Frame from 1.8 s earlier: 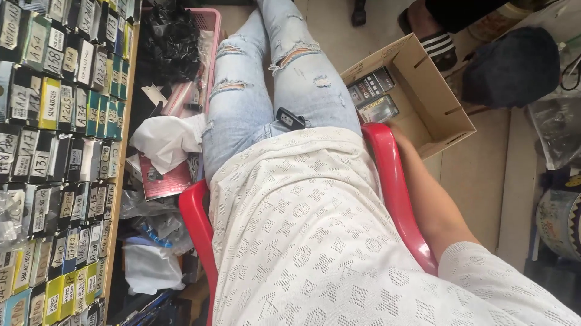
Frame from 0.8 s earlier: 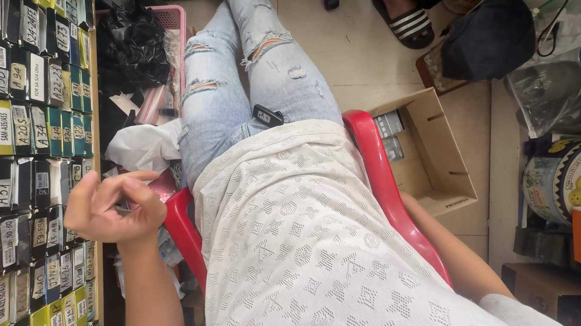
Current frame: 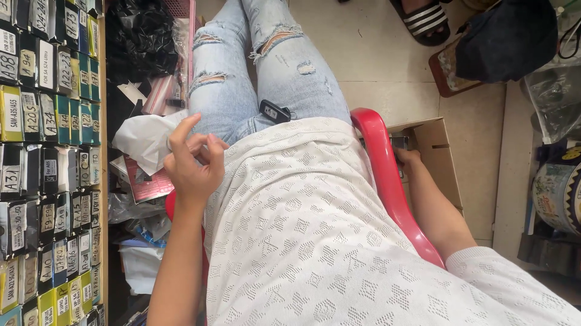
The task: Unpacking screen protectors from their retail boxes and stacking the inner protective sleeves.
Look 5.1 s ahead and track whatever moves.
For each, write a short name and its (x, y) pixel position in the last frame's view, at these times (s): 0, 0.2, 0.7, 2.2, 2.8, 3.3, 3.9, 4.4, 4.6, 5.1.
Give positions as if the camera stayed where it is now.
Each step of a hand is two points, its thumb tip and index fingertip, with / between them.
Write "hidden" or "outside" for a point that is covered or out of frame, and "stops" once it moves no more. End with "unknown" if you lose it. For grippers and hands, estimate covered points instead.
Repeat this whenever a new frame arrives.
black HD Glass retail box: (398, 143) (400, 140) (378, 80) (161, 138) (190, 202) (155, 155) (139, 165) (267, 155) (275, 152) (270, 154)
stack of white sleeved screen protectors: hidden hidden hidden hidden hidden hidden (271, 40) (238, 70) (234, 87) (181, 106)
left hand: (209, 135)/(197, 116) (214, 132)/(208, 111) (240, 128)/(240, 107) (233, 131)/(134, 87) (297, 178)/(266, 139) (225, 176)/(106, 110) (92, 118)/(110, 94) (255, 116)/(240, 89) (234, 96)/(225, 79) (147, 96)/(168, 91)
right hand: (389, 145)/(405, 151) (401, 137)/(415, 137) (460, 9)/(453, 8) (266, 75)/(256, 60) (248, 100)/(225, 113) (250, 81)/(232, 104) (299, 36)/(290, 51) (281, 48)/(256, 49) (264, 70)/(252, 64) (247, 154)/(242, 103)

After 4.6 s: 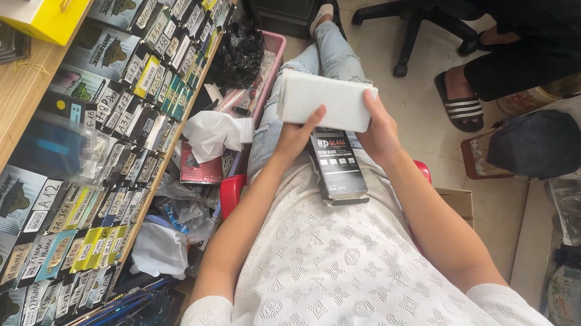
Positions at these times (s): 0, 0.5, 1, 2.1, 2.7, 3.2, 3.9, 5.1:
open cardboard box: (458, 205) (458, 205) (458, 205) (449, 223) (472, 224) (470, 216) stops
black HD Glass retail box: (338, 163) (333, 164) (330, 158) hidden hidden (433, 191) hidden hidden
stack of white sleeved screen protectors: (327, 101) (279, 103) (281, 109) (285, 111) (286, 111) (283, 110) (303, 118) (310, 117)
left hand: (326, 108)/(315, 95) (265, 87)/(271, 91) (266, 88)/(271, 95) (275, 90)/(281, 98) (279, 90)/(284, 97) (276, 91)/(281, 96) (310, 113)/(289, 88) (295, 109)/(288, 86)
right hand: (360, 95)/(347, 89) (323, 153)/(328, 115) (340, 198)/(328, 152) (433, 201)/(447, 194) (442, 185)/(455, 189) (422, 199)/(439, 198) (315, 95)/(319, 74) (336, 88)/(337, 89)

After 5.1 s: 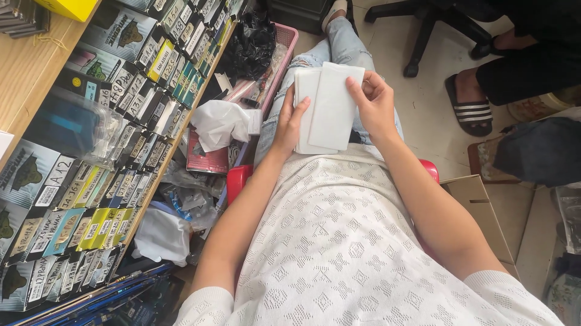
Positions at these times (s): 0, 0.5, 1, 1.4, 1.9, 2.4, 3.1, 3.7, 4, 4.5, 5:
stack of white sleeved screen protectors: (322, 109) (326, 112) (330, 103) (294, 99) (317, 110) (316, 113) (312, 119) (308, 112) (310, 107) stops
single white protective sleeve: hidden hidden hidden hidden (334, 105) (334, 111) (339, 92) (332, 116) (332, 117) (333, 120) (340, 121)
left hand: (308, 100)/(302, 77) (325, 111)/(306, 78) (312, 99)/(308, 78) (288, 93)/(309, 80) (324, 106)/(317, 98) (314, 105)/(311, 95) (300, 102)/(305, 86) (328, 116)/(324, 109) (327, 117)/(325, 113) (333, 123)/(328, 118) (338, 127)/(330, 123)
right hand: (350, 81)/(351, 82) (338, 87)/(341, 91) (341, 78)/(338, 78) (338, 85)/(331, 77) (344, 80)/(342, 73) (352, 77)/(354, 73) (371, 68)/(369, 64) (363, 69)/(352, 75) (363, 69)/(354, 73) (351, 81)/(347, 87) (361, 75)/(358, 83)

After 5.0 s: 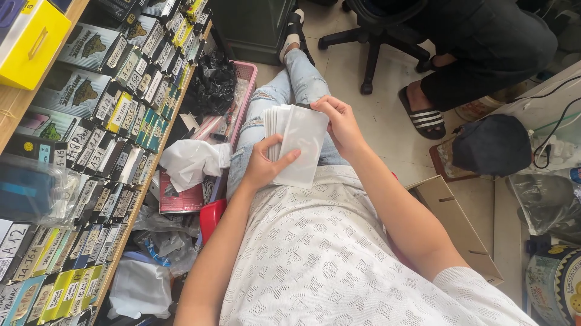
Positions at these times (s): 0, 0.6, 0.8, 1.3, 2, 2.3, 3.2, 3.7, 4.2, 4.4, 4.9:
stack of white sleeved screen protectors: (276, 136) (275, 138) (276, 139) (273, 148) stops
single white protective sleeve: (301, 147) (299, 142) (301, 145) (291, 137) (291, 140) (280, 134) (284, 137) (285, 137) (285, 137) (285, 136) (292, 138)
screen protector with black gorilla-print backing: hidden (308, 97) (323, 92) (340, 88) (303, 110) (288, 102) (293, 102) (295, 103) (294, 103) (294, 101) (301, 107)
left hand: (301, 153)/(293, 149) (296, 146)/(290, 146) (295, 148)/(291, 147) (283, 135)/(288, 138) (279, 134)/(283, 133) (267, 129)/(271, 133) (272, 130)/(280, 133) (275, 130)/(280, 139) (274, 132)/(280, 139) (270, 131)/(276, 138) (279, 136)/(273, 128)
right hand: (313, 104)/(312, 111) (315, 95)/(314, 101) (341, 82)/(338, 90) (361, 75)/(357, 89) (315, 100)/(317, 76) (289, 136)/(272, 125) (295, 123)/(285, 102) (305, 109)/(296, 87) (289, 132)/(277, 112) (285, 138)/(271, 124) (309, 101)/(314, 73)

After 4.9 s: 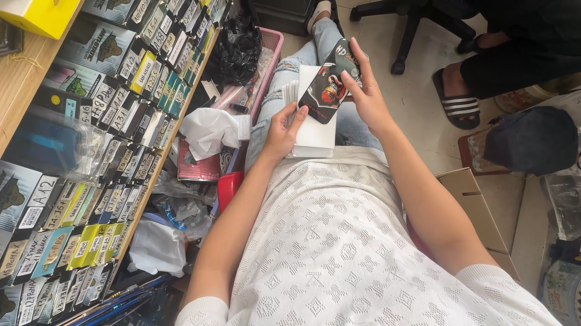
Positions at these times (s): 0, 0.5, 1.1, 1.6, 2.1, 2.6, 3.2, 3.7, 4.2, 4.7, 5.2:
single white protective sleeve: (317, 114) (311, 111) (315, 115) (305, 108) (314, 115) (303, 107) (315, 114) stops
screen protector with black gorilla-print backing: (331, 81) (327, 73) (331, 81) (316, 69) (330, 80) (313, 67) (331, 79) stops
left hand: (305, 111)/(298, 101) (300, 106)/(301, 109) (303, 110)/(297, 101) (294, 99)/(301, 110) (298, 106)/(302, 117) (291, 100)/(298, 109) (303, 109)/(298, 102) (301, 108)/(300, 102) (304, 109)/(303, 106) (299, 107)/(304, 114) (302, 107)/(307, 110)
right hand: (342, 74)/(351, 42) (316, 113)/(298, 95) (344, 77)/(344, 47) (319, 109)/(302, 104) (345, 76)/(351, 42) (316, 111)/(301, 107) (335, 83)/(337, 51) (323, 102)/(307, 91) (330, 88)/(329, 58) (324, 100)/(314, 79) (341, 77)/(354, 51)

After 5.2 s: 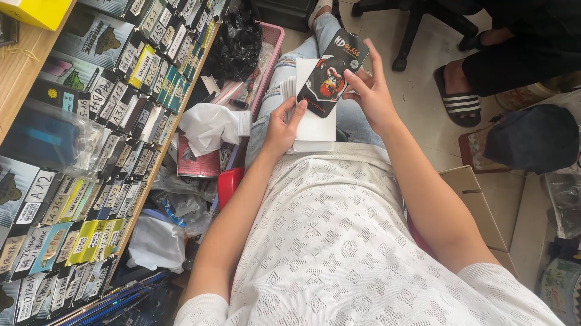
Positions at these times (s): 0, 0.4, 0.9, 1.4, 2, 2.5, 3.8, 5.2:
stack of white sleeved screen protectors: (296, 120) (294, 116) (291, 109) (291, 108) (293, 103) (293, 104) (293, 103) (308, 112)
single white protective sleeve: (316, 110) (317, 111) (311, 121) (315, 125) (315, 130) (314, 130) (318, 119) (426, 92)
screen protector with black gorilla-print backing: (332, 73) (337, 78) (354, 63) (345, 51) (337, 71) (331, 80) (330, 76) hidden
right hand: (343, 72)/(356, 46) (332, 79)/(331, 76) (366, 60)/(364, 63) (358, 62)/(357, 57) (346, 72)/(339, 68) (338, 82)/(347, 49) (336, 81)/(342, 51) (462, 91)/(461, 84)

